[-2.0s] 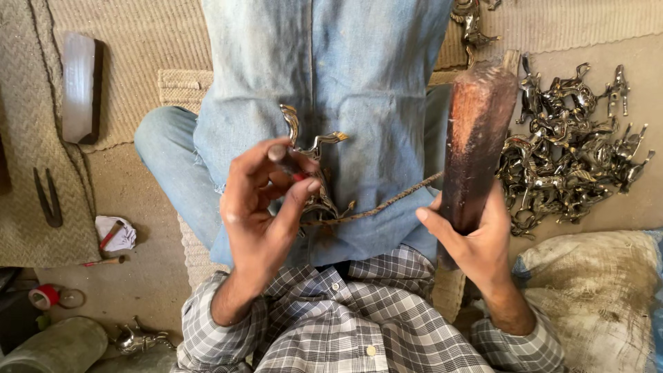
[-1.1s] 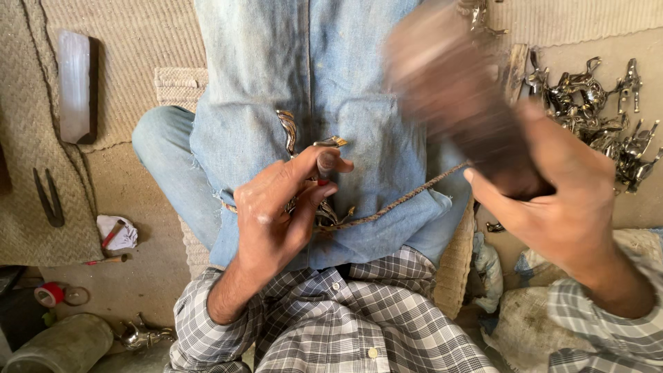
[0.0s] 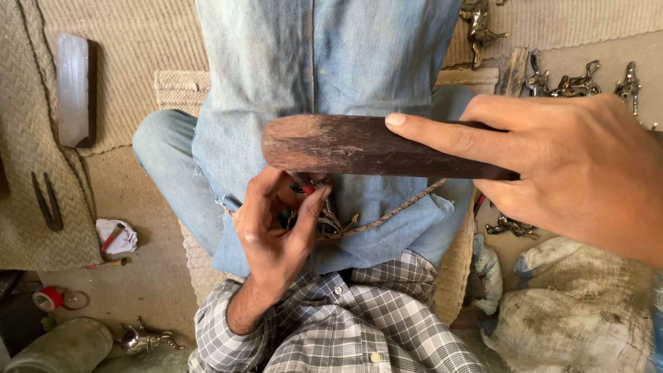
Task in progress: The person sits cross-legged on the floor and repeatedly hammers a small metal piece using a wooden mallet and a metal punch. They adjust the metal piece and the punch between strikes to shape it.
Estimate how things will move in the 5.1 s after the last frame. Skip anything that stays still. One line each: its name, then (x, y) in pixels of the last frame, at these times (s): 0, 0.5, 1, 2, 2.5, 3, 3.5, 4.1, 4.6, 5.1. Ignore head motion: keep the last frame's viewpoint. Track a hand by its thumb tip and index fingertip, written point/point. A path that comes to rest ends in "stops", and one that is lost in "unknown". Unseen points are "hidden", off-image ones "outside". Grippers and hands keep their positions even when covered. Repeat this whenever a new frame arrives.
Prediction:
dark wooden mallet: (392, 147) (383, 124) (388, 141) (389, 132) (403, 147) (424, 144) (456, 169) (457, 212) (466, 208) (456, 202)
metal punch with red band: (306, 185) (303, 181) (297, 183) (299, 188) (318, 192) (338, 185) (365, 191) (383, 217) (357, 191) (347, 213)
left hand: (319, 188)/(291, 158) (316, 187)/(294, 158) (315, 188)/(283, 164) (316, 194)/(287, 168) (329, 197)/(307, 174) (343, 197)/(340, 161) (359, 205)/(372, 169) (348, 219)/(400, 196) (357, 210)/(367, 176) (343, 221)/(352, 197)
right hand: (484, 184)/(413, 122) (467, 166)/(414, 107) (487, 164)/(397, 112) (497, 157)/(417, 116) (466, 193)/(426, 121) (490, 181)/(448, 131) (495, 214)/(485, 156) (484, 236)/(497, 203) (488, 225)/(506, 200) (500, 232)/(501, 187)

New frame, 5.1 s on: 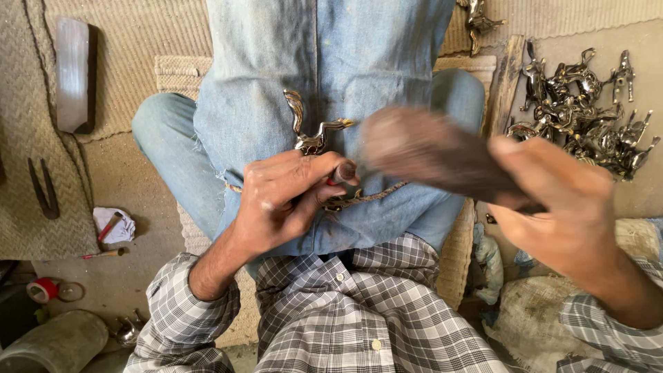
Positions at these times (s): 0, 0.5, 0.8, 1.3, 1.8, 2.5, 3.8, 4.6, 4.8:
dark wooden mallet: (451, 161) (447, 174) (453, 205) (534, 262) (433, 199) (407, 142) (405, 135) (425, 192) (425, 190)
metal punch with red band: (338, 176) (325, 166) (362, 192) (369, 200) (358, 187) (320, 160) (314, 171) (337, 192) (338, 194)
left hand: (334, 187)/(343, 156) (331, 185)/(337, 144) (348, 201)/(385, 183) (352, 211)/(401, 195) (333, 192)/(381, 168) (319, 176)/(325, 134) (321, 183)/(319, 154) (321, 201)/(346, 175) (325, 193)/(350, 174)
right hand: (496, 191)/(498, 137) (465, 205)/(484, 163) (440, 233)/(477, 203) (459, 232)/(496, 225) (453, 219)/(467, 197) (458, 183)/(440, 125) (473, 161)/(446, 112) (479, 213)/(478, 184) (479, 219)/(467, 183)

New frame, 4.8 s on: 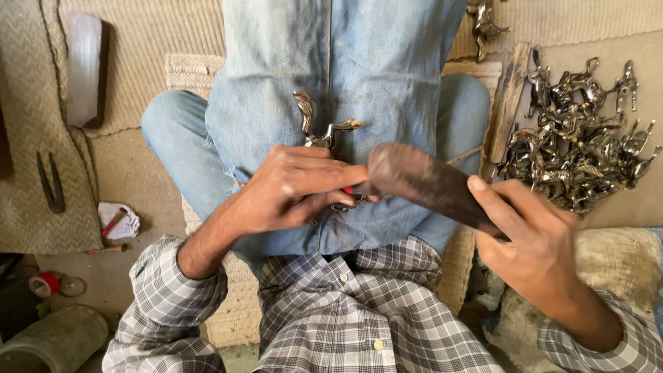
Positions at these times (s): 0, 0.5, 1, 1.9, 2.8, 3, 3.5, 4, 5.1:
dark wooden mallet: (437, 189) (474, 241) (467, 254) stops
metal punch with red band: (354, 190) (195, 185) (257, 203) (296, 227) (317, 287) (324, 276) (333, 261) (337, 252) (272, 221)
shiny metal horse figurine: (319, 144) (319, 144) (319, 144) (319, 144) (361, 193) (355, 186) (356, 198) (356, 190) (373, 190)
thin braided rope: (360, 200) (360, 200) (360, 200) (358, 202) (346, 241) (353, 240) (358, 232) (358, 227) (366, 193)
left hand: (341, 189)/(367, 171) (211, 188)/(191, 169) (267, 200)/(268, 184) (309, 227)/(295, 217) (311, 274)/(312, 272) (314, 269)/(317, 265) (325, 257)/(330, 242) (330, 251)/(332, 237) (291, 214)/(274, 213)
right hand: (488, 219)/(479, 182) (447, 236)/(460, 219) (548, 356)/(552, 343) (391, 238)/(392, 219) (375, 185)/(358, 149) (355, 197)/(359, 137) (356, 220)/(368, 171) (349, 218)/(364, 171) (432, 212)/(437, 201)

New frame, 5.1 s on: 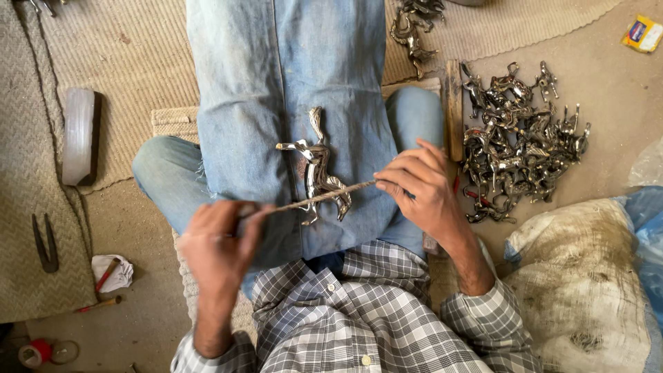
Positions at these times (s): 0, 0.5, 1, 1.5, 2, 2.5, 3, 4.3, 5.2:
dark wooden mallet: (430, 245) (430, 245) (437, 226) (462, 178) (518, 128) (427, 133) (453, 113) (446, 153) (451, 137)
metal punch with red band: (245, 214) (253, 184) (350, 119) (372, 124) (373, 129) (368, 132) (359, 134) (376, 151) (335, 116)
thin braided rope: (331, 194) (352, 181) stops
left hand: (260, 205)/(246, 207) (248, 186)/(250, 170) (351, 133)/(353, 103) (366, 139)/(385, 101) (361, 144)/(383, 107) (356, 143)/(381, 110) (355, 145)/(368, 117) (358, 164)/(391, 134) (341, 132)/(342, 98)
right hand: (380, 187)/(381, 176) (418, 175)/(420, 159) (439, 240)/(433, 217) (449, 222)/(458, 195) (458, 192)/(496, 151) (448, 177)/(463, 128) (452, 172)/(467, 117) (438, 193)/(465, 167) (426, 202)/(464, 156)

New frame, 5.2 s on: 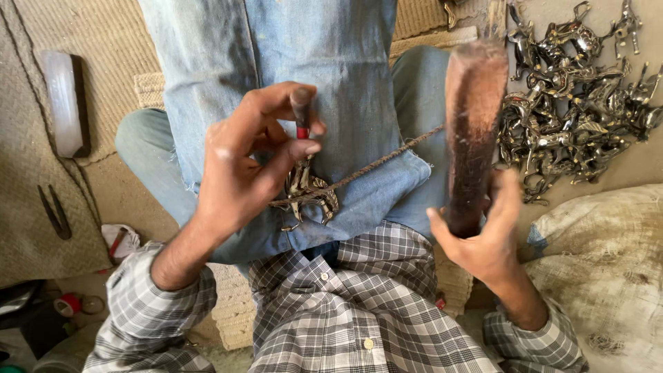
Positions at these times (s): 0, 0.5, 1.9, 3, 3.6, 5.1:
dark wooden mallet: (472, 140) (532, 103) (349, 107) (470, 115) (463, 161) (386, 94)
metal punch with red band: (302, 122) (303, 142) (280, 151) (339, 139) (351, 152) (276, 121)
left hand: (314, 141)/(311, 99) (309, 156)/(318, 119) (288, 156)/(255, 145) (318, 156)/(352, 113) (338, 174)/(369, 135) (281, 142)/(275, 86)
right hand: (433, 213)/(490, 160) (459, 184)/(527, 123) (487, 130)/(383, 76) (435, 185)/(459, 124) (428, 208)/(462, 157) (443, 136)/(419, 61)

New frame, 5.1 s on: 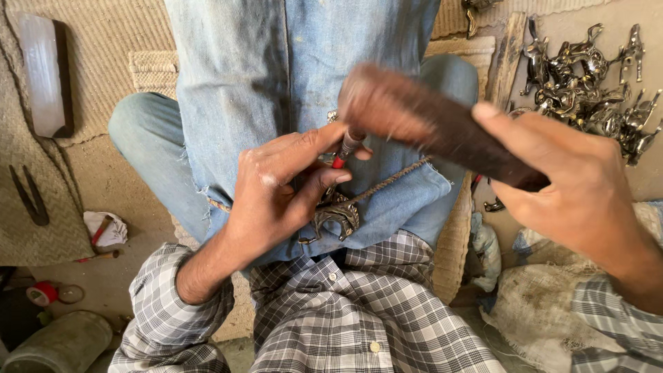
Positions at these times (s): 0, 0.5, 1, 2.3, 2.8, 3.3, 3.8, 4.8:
dark wooden mallet: (443, 128) (424, 86) (401, 127) (450, 112) (484, 138) (436, 152) (423, 159) (393, 132)
metal punch with red band: (343, 154) (310, 156) (301, 170) (328, 178) (353, 184) (320, 172) (322, 188) (300, 191)
left hand: (342, 172)/(350, 122) (321, 166)/(302, 124) (317, 172)/(285, 137) (339, 183)/(325, 155) (352, 194)/(363, 170) (332, 185)/(321, 143) (332, 191)/(328, 157) (317, 192)/(293, 179)
right hand: (492, 173)/(492, 108) (515, 144)/(457, 81) (507, 147)/(441, 87) (526, 168)/(516, 87) (524, 194)/(562, 128) (506, 187)/(481, 139) (505, 194)/(495, 127) (496, 184)/(449, 137)

